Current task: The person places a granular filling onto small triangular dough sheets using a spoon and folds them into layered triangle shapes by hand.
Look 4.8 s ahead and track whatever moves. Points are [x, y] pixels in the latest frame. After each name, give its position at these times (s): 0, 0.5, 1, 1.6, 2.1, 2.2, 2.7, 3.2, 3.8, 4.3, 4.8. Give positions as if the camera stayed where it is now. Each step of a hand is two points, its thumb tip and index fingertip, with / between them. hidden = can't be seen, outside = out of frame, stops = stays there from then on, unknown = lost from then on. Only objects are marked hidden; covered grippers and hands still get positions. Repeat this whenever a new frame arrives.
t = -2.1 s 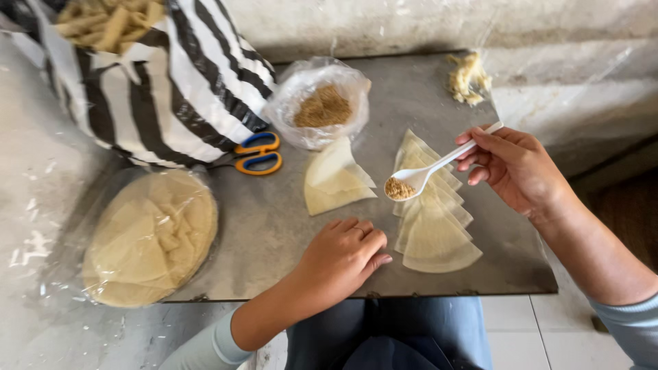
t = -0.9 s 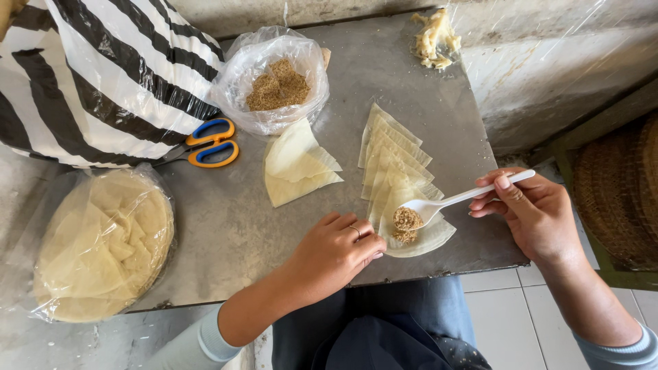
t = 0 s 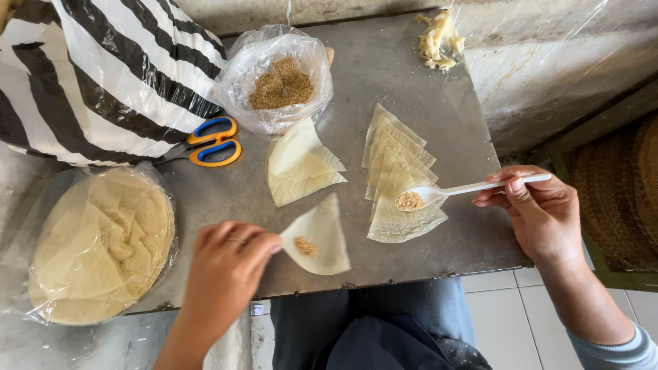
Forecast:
white plastic spoon: [465, 189] [461, 195] [461, 193] [466, 184] [465, 183] [464, 185] [461, 180] [427, 98] [316, 87] [313, 101] [313, 101]
triangular dough sheet: [318, 241] [273, 244] [271, 243] [271, 243] [271, 243] [271, 243] [271, 243] [271, 243] [271, 243] [271, 243] [262, 268]
triangular dough sheet: [405, 218] [405, 218] [405, 218] [401, 215] [358, 246] [347, 250] [327, 252] stops
left hand: [276, 249]/[275, 243] [223, 249]/[231, 233] [357, 274]/[357, 254] [373, 290]/[364, 247] [328, 313]/[315, 272] [316, 314]/[301, 272] [312, 312]/[301, 271] [243, 248]/[229, 217] [241, 247]/[220, 251] [227, 278]/[212, 292] [242, 303]/[219, 307]
right hand: [515, 181]/[499, 178] [509, 189]/[495, 186] [508, 188]/[493, 183] [522, 174]/[501, 171] [520, 181]/[506, 174] [517, 186]/[503, 178] [511, 173]/[494, 169] [489, 82]/[465, 81] [339, 94]/[340, 21] [317, 199]/[304, 172] [268, 280]/[241, 242]

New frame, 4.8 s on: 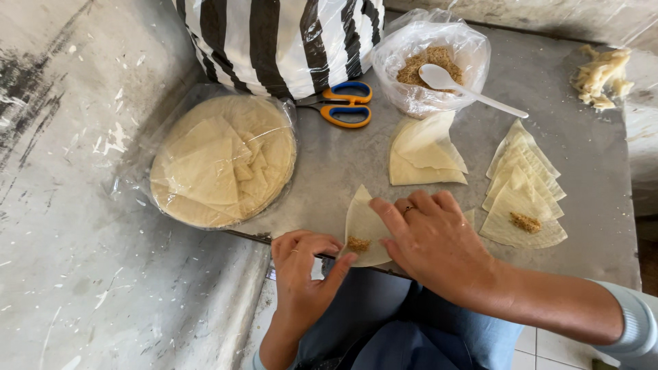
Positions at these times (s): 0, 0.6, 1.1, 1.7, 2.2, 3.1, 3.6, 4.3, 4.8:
triangular dough sheet: [364, 231] [361, 232] [361, 230] [357, 221] [358, 221] [362, 219] [365, 225] [366, 196] [355, 174]
left hand: [353, 254]/[335, 249] [357, 270]/[352, 252] [352, 259]/[346, 248] [352, 242]/[342, 239] [355, 239]/[346, 237] [354, 230]/[345, 227] [359, 239]/[350, 238] [331, 234]/[316, 222] [354, 247]/[350, 241]
right hand: [386, 241]/[377, 197] [379, 241]/[373, 204] [373, 278]/[351, 237] [369, 244]/[367, 231] [366, 244]/[373, 236] [372, 244]/[365, 233] [375, 250]/[369, 237] [384, 192]/[363, 156] [359, 178]/[351, 161]

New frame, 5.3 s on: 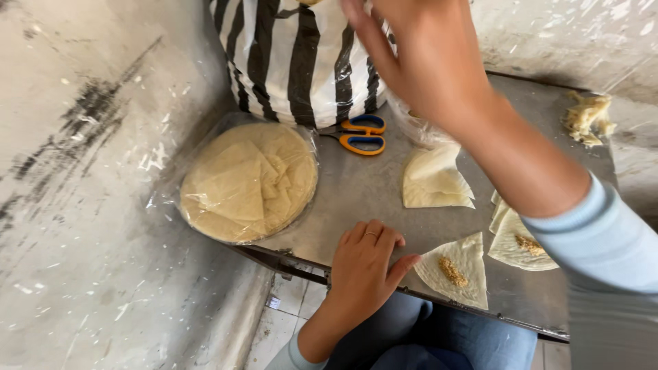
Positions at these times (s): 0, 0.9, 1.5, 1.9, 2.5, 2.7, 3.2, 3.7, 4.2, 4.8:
triangular dough sheet: [456, 271] [473, 269] [476, 255] [477, 250] [474, 248] [478, 248] [476, 245] [479, 248] [478, 251] [501, 224]
left hand: [418, 257]/[399, 242] [450, 292]/[441, 279] [449, 279]/[452, 273] [455, 266]/[454, 258] [453, 264]/[447, 261] [454, 259]/[449, 254] [457, 260]/[451, 256] [460, 267]/[458, 261] [456, 252]/[454, 238] [468, 245]/[478, 209]
right hand: [390, 60]/[394, 60] [483, 303]/[516, 274] [464, 302]/[488, 264] [459, 283]/[483, 256] [473, 280]/[484, 273] [474, 279]/[483, 270] [475, 276]/[482, 266] [479, 284]/[479, 264] [499, 291]/[480, 260] [572, 239]/[526, 198]

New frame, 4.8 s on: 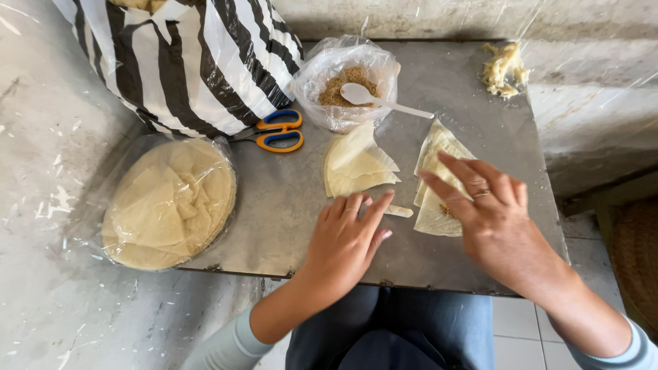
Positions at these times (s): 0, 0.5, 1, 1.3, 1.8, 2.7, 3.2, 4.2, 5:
triangular dough sheet: [438, 212] [438, 212] [438, 212] [438, 212] [453, 207] [451, 206] [453, 193] [457, 203] [457, 202]
left hand: [385, 231]/[387, 194] [383, 208]/[390, 198] outside [434, 223]/[409, 203] [432, 229]/[418, 219] [428, 241]/[434, 223] [441, 221]/[433, 204] [448, 233]/[438, 215] [434, 219]/[434, 213]
right hand: [480, 206]/[428, 174] [485, 211]/[475, 173] [493, 210]/[489, 182] [490, 207]/[509, 206] [481, 216]/[493, 207] [468, 235]/[468, 212] [450, 243]/[448, 213] [466, 232]/[471, 218] [469, 227]/[471, 219]

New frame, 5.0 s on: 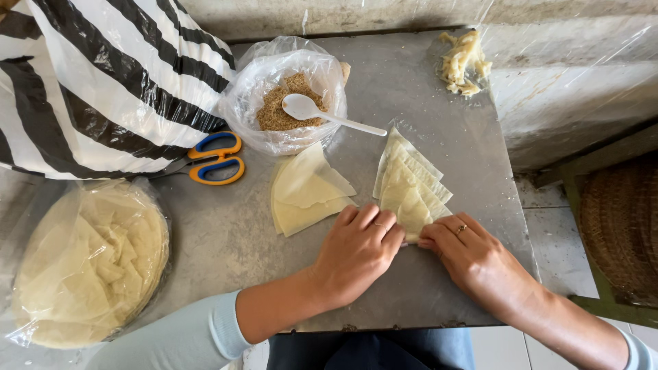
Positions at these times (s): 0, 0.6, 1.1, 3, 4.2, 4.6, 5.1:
white plastic spoon: [329, 117] [329, 117] [329, 117] [329, 117] [339, 101] [340, 100] [347, 87]
triangular dough sheet: [413, 226] [416, 243] [414, 253] hidden hidden hidden hidden
left hand: [391, 244]/[391, 238] [408, 263]/[401, 258] [409, 272]/[395, 262] [428, 291]/[409, 243] [413, 270]/[403, 229] stops
right hand: [428, 250]/[431, 242] [434, 273]/[429, 256] [433, 273]/[429, 257] outside [356, 122]/[347, 110] [350, 117]/[343, 100] [371, 79]/[362, 80]

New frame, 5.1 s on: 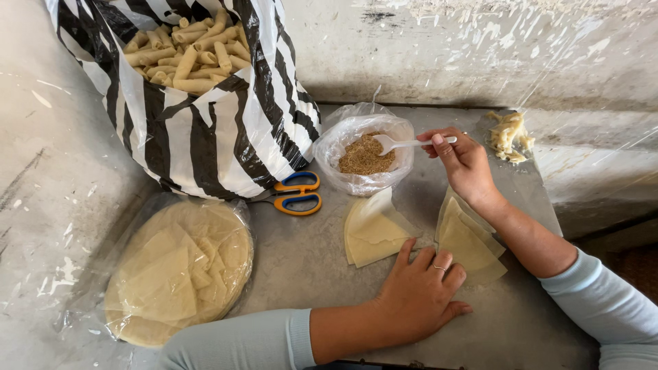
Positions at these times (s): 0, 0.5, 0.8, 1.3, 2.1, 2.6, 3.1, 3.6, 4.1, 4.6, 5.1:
white plastic spoon: [411, 143] [420, 136] [441, 143] [509, 243] [521, 254] [526, 246] [530, 234] [531, 233] [526, 241] [525, 242] [535, 235]
triangular dough sheet: [470, 253] [470, 253] [470, 253] [470, 253] [470, 253] [470, 253] [468, 258] [453, 277] [444, 285] [462, 333] [462, 333]
left hand: [468, 313]/[458, 273] [466, 316]/[456, 275] [472, 333]/[459, 285] [468, 327]/[456, 280] [467, 324]/[457, 278] [466, 324]/[453, 283] [466, 323]/[448, 288] [458, 333]/[428, 314] [473, 336]/[445, 300] [483, 321]/[464, 269] [484, 329]/[467, 280]
right hand: [434, 139]/[423, 138] [460, 122]/[440, 130] [497, 129]/[473, 137] [575, 232]/[543, 236] [581, 254]/[556, 253] [594, 242]/[567, 241] [593, 233]/[568, 232] [594, 233]/[567, 233] [583, 245]/[559, 242] [578, 247]/[557, 246] [603, 239]/[574, 234]

